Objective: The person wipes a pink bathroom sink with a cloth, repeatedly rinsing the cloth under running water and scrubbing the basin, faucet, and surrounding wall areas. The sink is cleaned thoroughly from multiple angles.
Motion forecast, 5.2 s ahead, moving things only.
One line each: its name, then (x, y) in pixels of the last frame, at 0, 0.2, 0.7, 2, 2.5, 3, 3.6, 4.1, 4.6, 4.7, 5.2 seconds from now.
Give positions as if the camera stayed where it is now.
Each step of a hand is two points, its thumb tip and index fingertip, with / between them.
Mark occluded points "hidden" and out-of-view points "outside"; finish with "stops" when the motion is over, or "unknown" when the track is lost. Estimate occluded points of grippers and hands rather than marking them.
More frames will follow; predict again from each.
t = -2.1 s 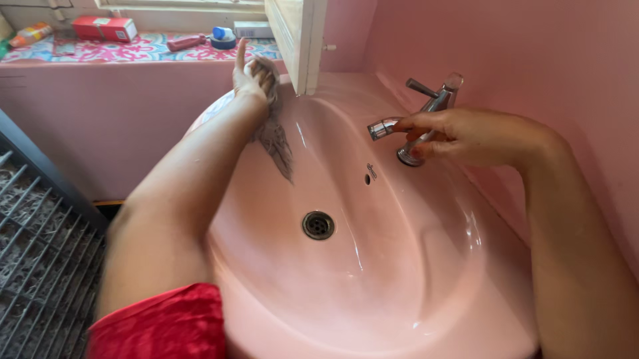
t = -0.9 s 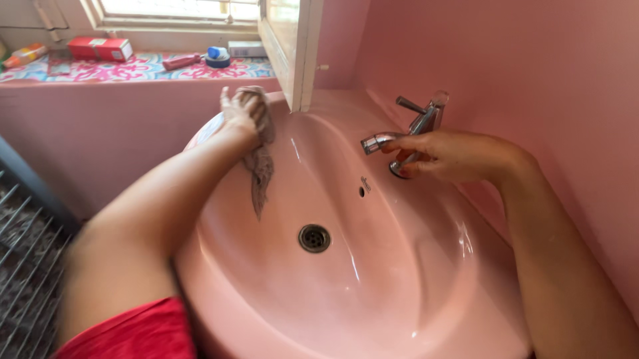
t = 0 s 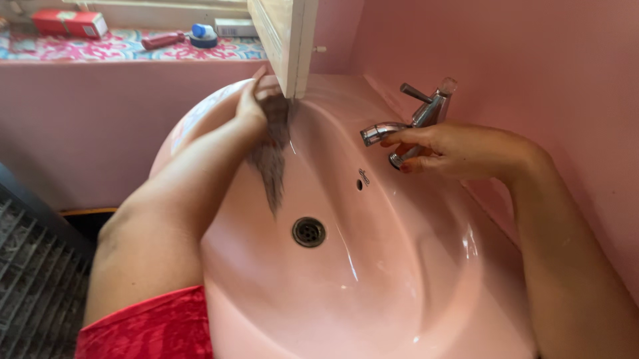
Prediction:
grey-beige cleaning cloth: (272, 145) (271, 123) (221, 146) (216, 175) (284, 153) (322, 187) (352, 229) (348, 217) (379, 267) (433, 294) (365, 262)
left hand: (291, 139)/(312, 106) (268, 111)/(266, 81) (217, 140)/(195, 117) (220, 150)/(201, 113) (307, 151)/(329, 100) (348, 177)/(389, 154) (389, 204)/(428, 196) (421, 168)/(439, 158) (376, 261)/(428, 255) (390, 290)/(437, 304) (362, 238)/(408, 222)
right hand: (402, 167)/(381, 144) (404, 167)/(388, 144) (409, 165)/(394, 139) (402, 169)/(382, 150) (413, 168)/(392, 146) (429, 157)/(405, 132) (435, 123)/(420, 100) (443, 124)/(421, 108) (435, 139)/(418, 120) (433, 139)/(415, 122) (430, 149)/(410, 131)

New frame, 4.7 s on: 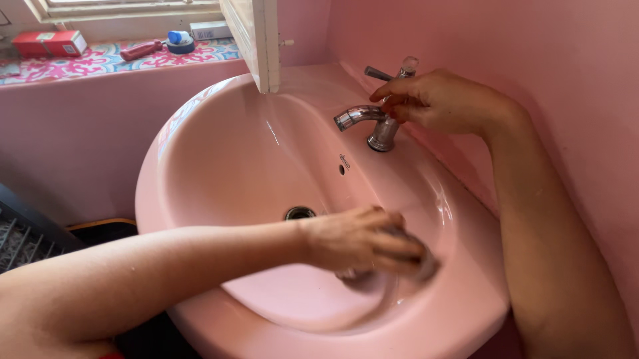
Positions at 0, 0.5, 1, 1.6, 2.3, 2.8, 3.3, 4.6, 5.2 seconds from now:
grey-beige cleaning cloth: (409, 261) (348, 241) (308, 160) (347, 278) (259, 170) (375, 171) (448, 122) (426, 226) (503, 250)
left hand: (370, 262)/(414, 269) (344, 219)/(385, 198) (287, 133)/(296, 102) (263, 179)/(264, 154) (260, 149)/(254, 131) (356, 65)/(341, 62) (361, 108)/(362, 49) (316, 307)/(302, 276) (317, 311)/(304, 279)
right hand: (391, 114)/(374, 100) (390, 123)/(371, 110) (384, 125)/(370, 110) (381, 129)/(367, 111) (377, 131)/(363, 111) (355, 155)/(336, 100) (480, 92)/(438, 78) (428, 245)/(425, 185) (528, 272)/(489, 235)

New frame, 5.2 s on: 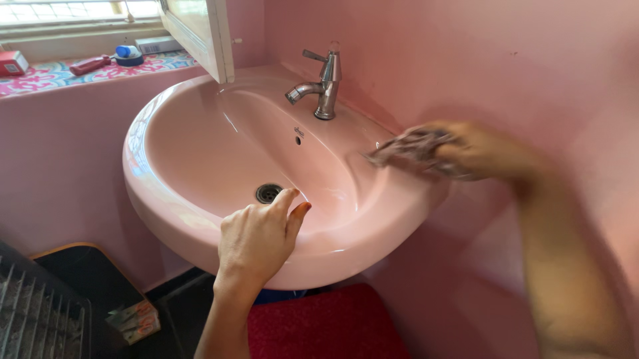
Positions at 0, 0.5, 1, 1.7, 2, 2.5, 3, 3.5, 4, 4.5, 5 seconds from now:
grey-beige cleaning cloth: (419, 150) (381, 150) (382, 146) (346, 117) (339, 123) (321, 209) (369, 154) (348, 204) (384, 201) (424, 188) (375, 227)
left hand: (305, 207)/(292, 195) (306, 204)/(293, 191) (306, 201)/(292, 190) (302, 204)/(290, 196) (301, 204)/(289, 195) (292, 198)/(282, 208) (297, 207)/(288, 215) (292, 207)/(287, 207) (290, 205)/(283, 205) (291, 206)/(283, 208) (293, 206)/(287, 201)
right hand: (434, 157)/(410, 145) (378, 159)/(376, 137) (377, 167)/(371, 153) (358, 134)/(345, 134) (353, 131)/(340, 131) (317, 231)/(310, 204) (376, 166)/(369, 157) (356, 205)/(350, 193) (372, 217)/(382, 208) (411, 193)/(432, 182) (364, 248)/(361, 236)

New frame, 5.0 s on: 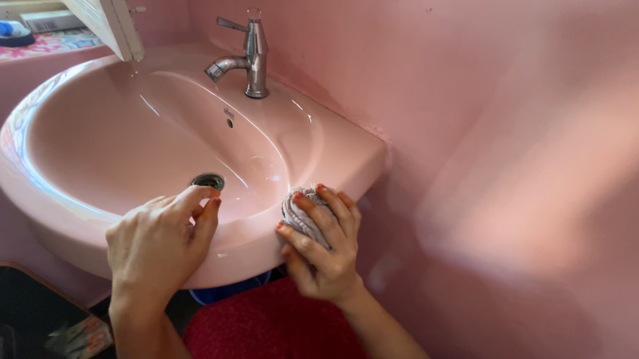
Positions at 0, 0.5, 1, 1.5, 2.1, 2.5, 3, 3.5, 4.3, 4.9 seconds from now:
grey-beige cleaning cloth: (306, 214) (343, 177) (325, 123) (349, 134) (394, 168) (338, 240) (372, 202) (390, 156) (378, 198) (371, 186)
right hand: (296, 238)/(290, 226) (326, 197)/(340, 181) (323, 140)/(322, 124) (349, 148)/(347, 140) (383, 183)/(390, 172) (319, 253)/(328, 238) (355, 216)/(365, 204) (378, 163)/(408, 153) (375, 201)/(392, 195) (364, 200)/(389, 178)

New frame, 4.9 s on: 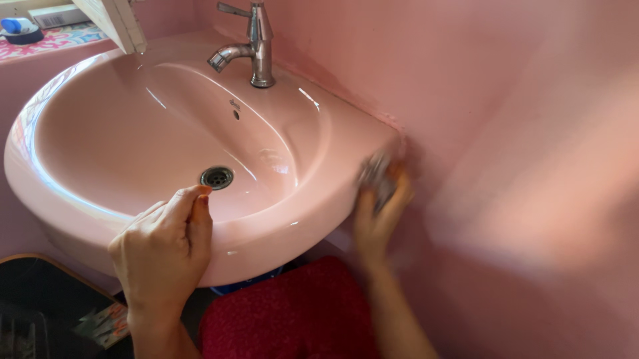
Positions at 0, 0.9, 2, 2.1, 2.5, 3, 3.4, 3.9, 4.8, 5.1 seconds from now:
grey-beige cleaning cloth: (377, 177) (315, 109) (309, 126) (304, 150) (268, 115) (280, 115) (284, 86) (292, 110) (370, 139) (329, 225)
right hand: (370, 191)/(396, 168) (315, 114)/(316, 95) (308, 141)/(300, 132) (305, 165)/(294, 156) (262, 133)/(253, 117) (298, 120)/(273, 125) (292, 99)/(278, 67) (301, 113)/(291, 95) (370, 159)/(358, 138) (315, 254)/(322, 233)

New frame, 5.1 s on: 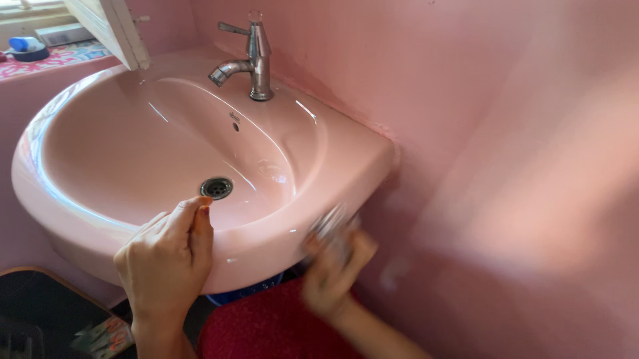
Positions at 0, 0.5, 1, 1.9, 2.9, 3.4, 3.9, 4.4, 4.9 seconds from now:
grey-beige cleaning cloth: (332, 229) (391, 188) (277, 278) (228, 249) (88, 206) (248, 246) (92, 233) (75, 228) (165, 286)
left hand: (204, 206)/(203, 202) (204, 208)/(203, 202) (203, 212)/(202, 205) (262, 352)/(214, 320) (98, 220)/(90, 200) (291, 270)/(275, 242) (154, 259)/(125, 232) (119, 251)/(89, 228) (199, 284)/(168, 280)
right hand: (319, 259)/(326, 238) (382, 199)/(391, 182) (247, 298)/(248, 298) (231, 281)/(233, 231) (318, 156)/(317, 167) (320, 159)/(317, 177) (325, 158)/(319, 174) stops

